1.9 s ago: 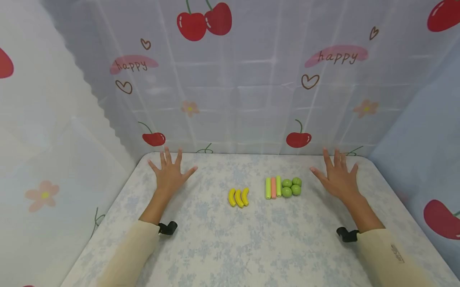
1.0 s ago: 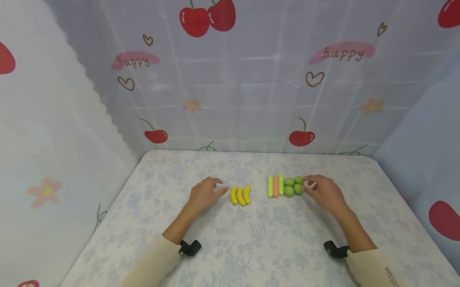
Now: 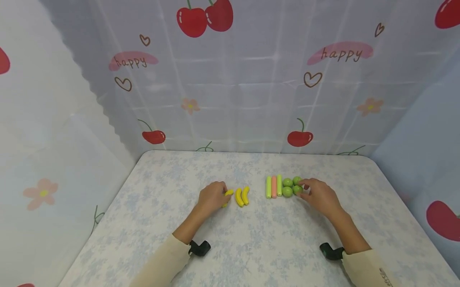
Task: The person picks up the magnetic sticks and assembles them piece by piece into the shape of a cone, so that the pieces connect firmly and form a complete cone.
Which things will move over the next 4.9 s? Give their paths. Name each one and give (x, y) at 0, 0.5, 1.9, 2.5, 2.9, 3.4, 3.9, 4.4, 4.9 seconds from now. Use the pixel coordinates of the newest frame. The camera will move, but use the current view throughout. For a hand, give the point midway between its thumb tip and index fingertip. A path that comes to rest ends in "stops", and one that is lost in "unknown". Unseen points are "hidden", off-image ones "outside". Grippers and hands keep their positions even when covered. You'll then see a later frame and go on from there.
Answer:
yellow curved magnetic stick: (227, 196) (225, 195) (230, 201) (239, 224) (241, 227) (242, 227) (242, 228) (243, 230) (243, 232)
green magnetic ball: (298, 190) (298, 194) (279, 193) (255, 206) (254, 209) (253, 212) (252, 212) (250, 213) (248, 215)
left hand: (231, 196) (230, 193) (236, 198) (246, 220) (248, 222) stops
right hand: (300, 191) (300, 196) (281, 196) (256, 209) (256, 212) (255, 214) (254, 214) stops

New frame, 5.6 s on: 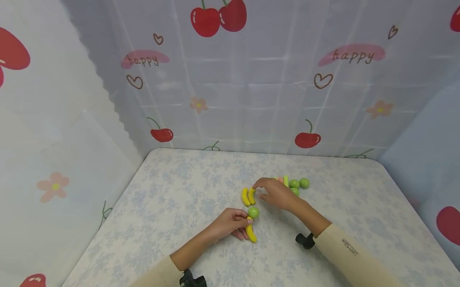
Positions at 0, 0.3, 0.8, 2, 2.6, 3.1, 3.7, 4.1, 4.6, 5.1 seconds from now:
yellow curved magnetic stick: (249, 230) (249, 231) (250, 230) (250, 227) (252, 229) (256, 237) stops
yellow curved magnetic stick: (251, 195) (251, 197) (252, 198) (261, 199) (260, 201) (257, 207) stops
green magnetic ball: (254, 212) (253, 212) (254, 212) (249, 207) (249, 211) (247, 221) (246, 224) stops
right hand: (258, 193) (255, 195) (253, 199) (264, 201) (262, 203) (259, 208) (266, 200) (292, 179) (302, 182) (305, 185)

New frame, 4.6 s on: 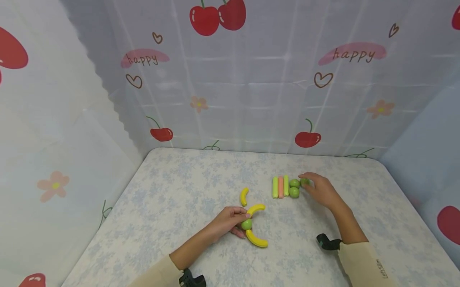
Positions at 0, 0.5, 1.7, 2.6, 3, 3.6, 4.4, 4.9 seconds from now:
yellow curved magnetic stick: (255, 240) (255, 240) (256, 240) (257, 237) (263, 242) (260, 247) stops
yellow curved magnetic stick: (255, 208) (256, 208) (255, 207) (253, 205) (253, 211) (245, 220) stops
green magnetic ball: (247, 224) (246, 224) (246, 224) (247, 223) (248, 229) (245, 237) stops
green magnetic ball: (305, 183) (306, 184) (295, 181) (267, 203) (265, 207) (258, 212) stops
right hand: (303, 181) (305, 185) (294, 181) (268, 204) (266, 207) (259, 213) (250, 191) (244, 199)

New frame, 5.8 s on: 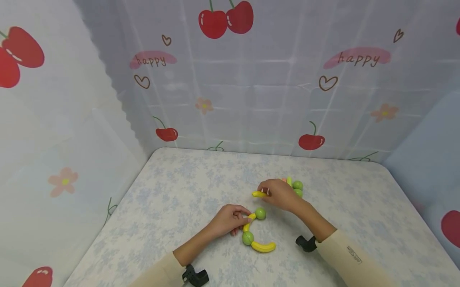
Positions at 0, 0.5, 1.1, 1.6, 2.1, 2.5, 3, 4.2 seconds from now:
yellow curved magnetic stick: (263, 248) (263, 248) (263, 248) (265, 249) (270, 249) (271, 249) (269, 249) (276, 229)
yellow curved magnetic stick: (260, 195) (272, 205) (276, 217) (275, 218) (269, 215) (270, 216) (271, 215) (250, 214)
yellow curved magnetic stick: (248, 222) (248, 221) (248, 222) (248, 225) (246, 230) (247, 230) (246, 229) (255, 245)
green magnetic ball: (248, 238) (248, 238) (248, 238) (249, 241) (254, 247) (254, 246) (253, 245) (272, 245)
green magnetic ball: (260, 214) (260, 214) (260, 214) (259, 214) (254, 216) (254, 216) (255, 217) (245, 229)
left hand: (254, 218) (254, 218) (254, 218) (254, 218) (252, 220) (250, 207) (267, 210) (254, 213)
right hand: (262, 198) (272, 207) (275, 218) (273, 219) (268, 216) (280, 222) (269, 251) (277, 230)

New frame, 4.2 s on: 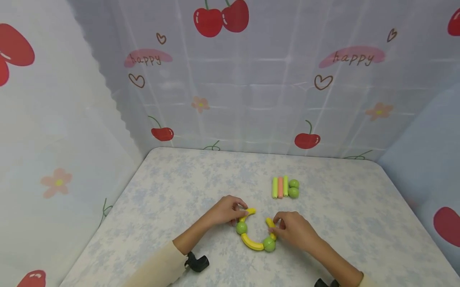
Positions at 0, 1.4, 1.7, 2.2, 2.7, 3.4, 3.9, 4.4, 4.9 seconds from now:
green magnetic ball: (293, 193) (293, 193) (293, 193) (293, 193) (296, 198) (279, 201) (263, 209) (258, 212) (258, 212)
right hand: (273, 229) (293, 189) (297, 188) (294, 194) (294, 198) (279, 202) (263, 209) (257, 212) (269, 218)

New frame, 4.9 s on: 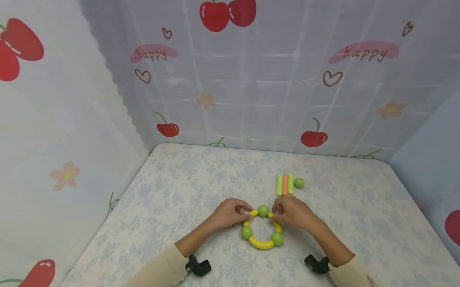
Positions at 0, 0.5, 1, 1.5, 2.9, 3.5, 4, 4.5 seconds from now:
light green straight magnetic stick: (290, 184) (290, 184) (290, 184) (290, 184) (291, 197) (282, 187) (267, 195) (265, 197)
right hand: (273, 217) (274, 217) (293, 191) (293, 193) (294, 202) (282, 192) (269, 201) (268, 204)

